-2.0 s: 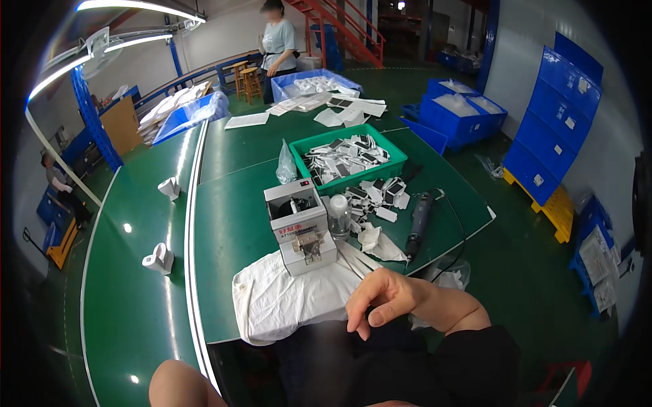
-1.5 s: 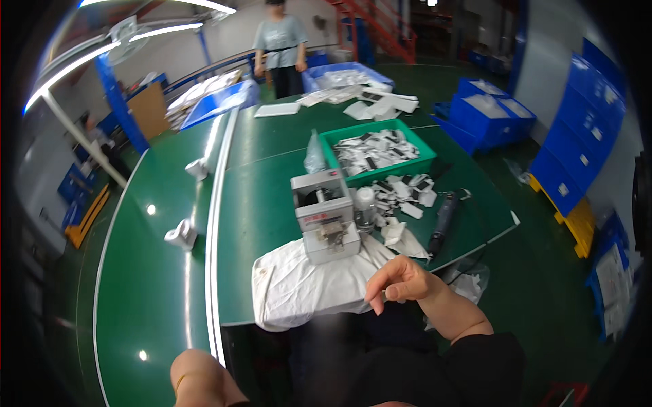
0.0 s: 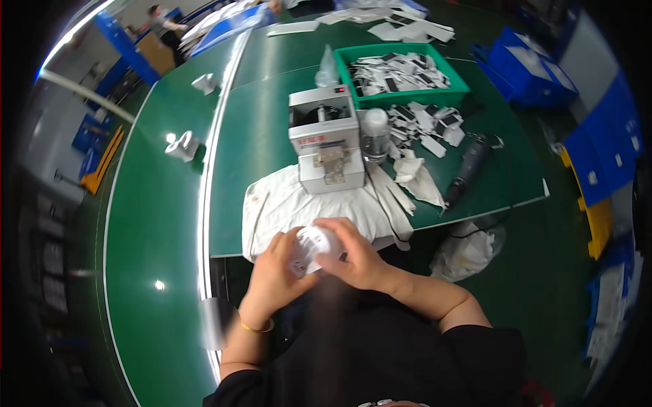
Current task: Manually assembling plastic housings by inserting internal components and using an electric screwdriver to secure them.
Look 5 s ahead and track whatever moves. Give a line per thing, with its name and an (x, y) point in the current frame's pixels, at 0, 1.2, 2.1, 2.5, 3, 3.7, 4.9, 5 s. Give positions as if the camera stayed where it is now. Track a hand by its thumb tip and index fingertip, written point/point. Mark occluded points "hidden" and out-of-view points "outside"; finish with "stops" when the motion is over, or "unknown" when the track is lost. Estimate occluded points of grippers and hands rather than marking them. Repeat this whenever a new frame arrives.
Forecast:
white plastic housing: (312, 250) (309, 232) (306, 223) (303, 222) (311, 223) (323, 246) (335, 227) (334, 227)
white battery cover: hidden (406, 146) (395, 134) (396, 130) (417, 137) (326, 251) (340, 220) (340, 219)
left hand: (316, 271)/(301, 229) (308, 250)/(310, 218) (304, 226)/(306, 197) (302, 223)/(305, 193) (332, 245)/(303, 193) (345, 270)/(305, 207) (299, 271)/(289, 258) (299, 255)/(289, 241)
right hand: (317, 263)/(315, 223) (404, 156)/(413, 146) (401, 142)/(408, 139) (403, 137)/(410, 134) (424, 142)/(427, 125) (331, 240)/(325, 215) (336, 199)/(327, 199) (337, 198)/(328, 200)

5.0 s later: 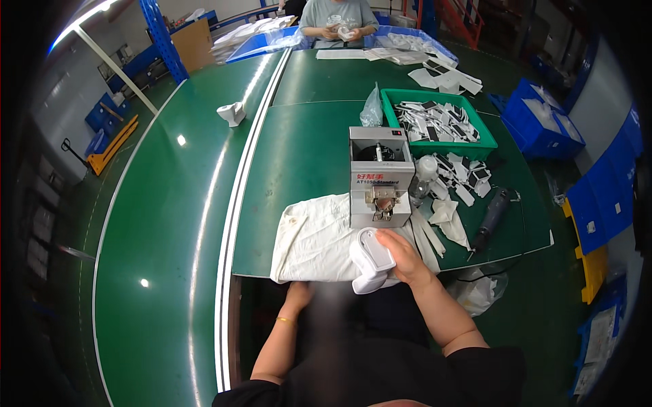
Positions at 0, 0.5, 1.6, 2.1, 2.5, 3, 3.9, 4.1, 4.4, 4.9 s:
white battery cover: (378, 252) (375, 256) (377, 263) (378, 271) (376, 277) (377, 278) (383, 278) stops
dark electric screwdriver: (492, 217) (492, 217) (492, 217) (492, 213) (500, 220) (434, 140) (439, 216) (436, 227) (433, 226) (429, 223)
left hand: (317, 282)/(307, 267) (305, 273)/(299, 256) (382, 286)/(367, 241) (382, 291)/(377, 247) (380, 295)/(383, 262) (381, 299)/(384, 262) (384, 299)/(389, 268) stops
right hand: (380, 233)/(368, 233) (381, 238)/(378, 237) (383, 242)/(385, 248) (487, 203)/(504, 197) (500, 209)/(495, 206) (407, 168)/(425, 124) (384, 228)/(407, 185) (378, 242)/(399, 197) (379, 234)/(400, 200) (380, 231)/(399, 196)

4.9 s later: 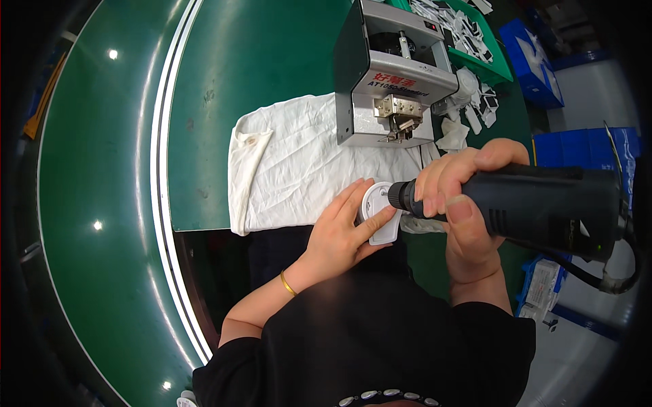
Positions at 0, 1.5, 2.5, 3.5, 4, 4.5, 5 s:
white plastic housing: (380, 214) (100, 126) (158, 8) stops
white plastic housing: (186, 400) (186, 400) (165, 333) (429, 219) (407, 229) (397, 220) (391, 216)
white battery cover: hidden hidden hidden hidden (438, 110) (471, 132) (387, 220)
dark electric screwdriver: (509, 203) (506, 150) hidden (502, 152) stops
left hand: (383, 242)/(394, 207) (137, 120)/(122, 128) (179, 299)/(147, 271) (399, 249)/(391, 174) (379, 239)/(386, 185) (376, 238)/(370, 173) (380, 239)/(372, 175)
right hand: (444, 203)/(479, 148) (492, 134)/(509, 126) (372, 213)/(369, 200) (439, 91)/(443, 86) (441, 111)/(447, 102) (466, 143)/(479, 115) (392, 213)/(389, 195)

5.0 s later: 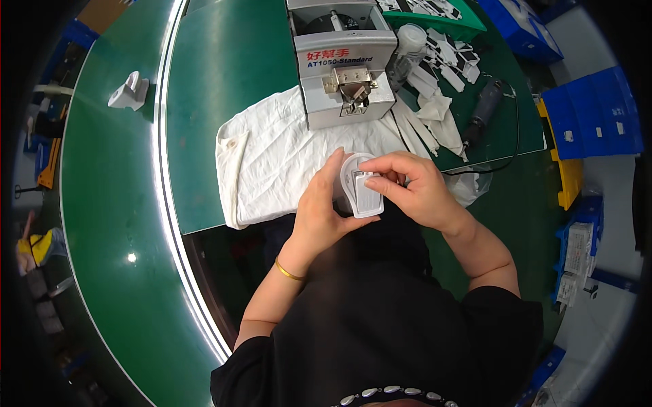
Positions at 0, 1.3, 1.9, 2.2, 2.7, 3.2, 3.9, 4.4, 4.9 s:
white plastic housing: (362, 185) (386, 197) (363, 184) stops
dark electric screwdriver: (483, 112) (483, 112) (498, 93) (469, 16) outside (476, 85) (470, 139) (456, 132) (500, 95)
left hand: (372, 216)/(340, 150) (381, 228)/(368, 165) (372, 218)/(372, 176) (375, 215)/(373, 174) stops
right hand: (371, 185)/(363, 167) (443, 127)/(456, 108) (505, 97)/(490, 65) (432, 41)/outside (352, 31)/outside (414, 88)/(417, 21) (393, 159)/(413, 90) (387, 145)/(403, 82) (505, 79)/(486, 44)

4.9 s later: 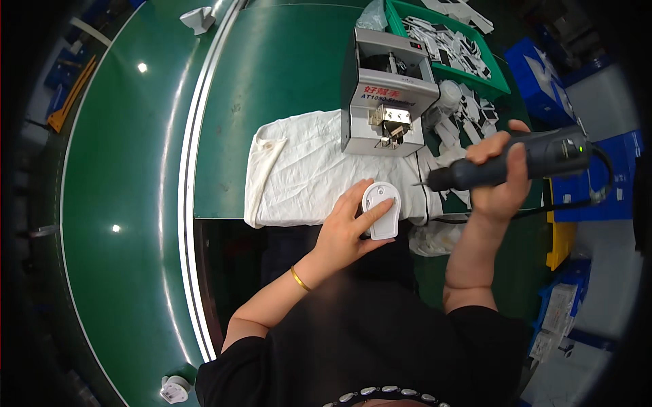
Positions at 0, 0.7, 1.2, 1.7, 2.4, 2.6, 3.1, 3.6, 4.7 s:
white plastic housing: (381, 211) (319, 195) (153, 124) (168, 92) stops
white plastic housing: (175, 388) (175, 388) (175, 388) (175, 388) (396, 216) (449, 229) (420, 231) (400, 221) (407, 236)
white battery cover: hidden hidden hidden hidden hidden hidden (438, 134) (433, 191) (391, 239)
dark electric screwdriver: (512, 162) (483, 167) (486, 169) stops
left hand: (385, 239)/(393, 203) (292, 193)/(289, 169) (173, 130)/(155, 137) (157, 343)/(139, 350) (340, 201)/(342, 187) (401, 252)/(402, 216) (402, 262)/(392, 205) (391, 252)/(384, 187) (389, 251)/(389, 198)
right hand: (519, 150)/(511, 118) (484, 151)/(493, 149) (480, 157)/(494, 143) (376, 200)/(373, 181) (359, 249)/(390, 208) (434, 213)/(430, 182) (444, 128)/(448, 115) (446, 184)/(447, 163) (395, 232)/(403, 184)

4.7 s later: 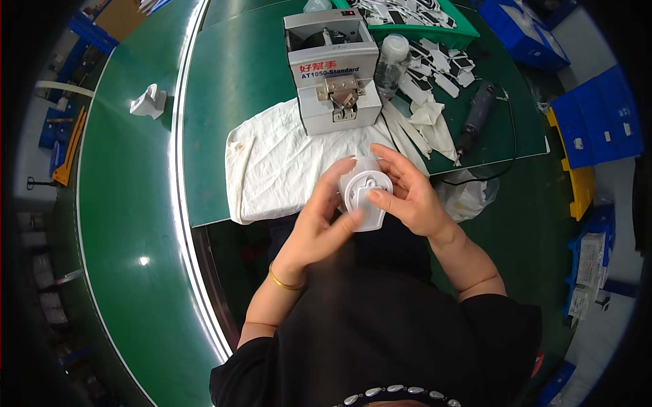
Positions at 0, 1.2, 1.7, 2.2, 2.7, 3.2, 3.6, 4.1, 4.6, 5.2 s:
white plastic housing: (367, 196) (340, 182) (331, 176) (323, 178) (318, 179) (316, 178) (316, 178) (320, 180) (331, 177) (342, 176)
white battery cover: (368, 206) (349, 183) (350, 190) (352, 191) (353, 191) (354, 191) (355, 191) (353, 190) (345, 191) (344, 191)
dark electric screwdriver: (476, 117) (480, 117) (415, 7) outside (379, 84) (362, 95) (350, 94) (360, 82) (493, 111) (490, 110)
left hand: (367, 219)/(354, 163) (362, 208)/(338, 157) (361, 212)/(347, 168) (361, 215)/(353, 172) (359, 213)/(353, 172) (359, 211)/(353, 172) (358, 212)/(354, 171) (357, 212)/(354, 172) (355, 212)/(349, 171) (353, 212)/(348, 172)
right hand: (370, 197)/(371, 147) (481, 97)/(477, 96) (389, 7)/outside (320, 34)/outside (343, 113)/(354, 55) (325, 133)/(338, 83) (320, 133)/(331, 87) (337, 121)/(345, 70) (485, 91)/(493, 94) (419, 109)/(430, 104)

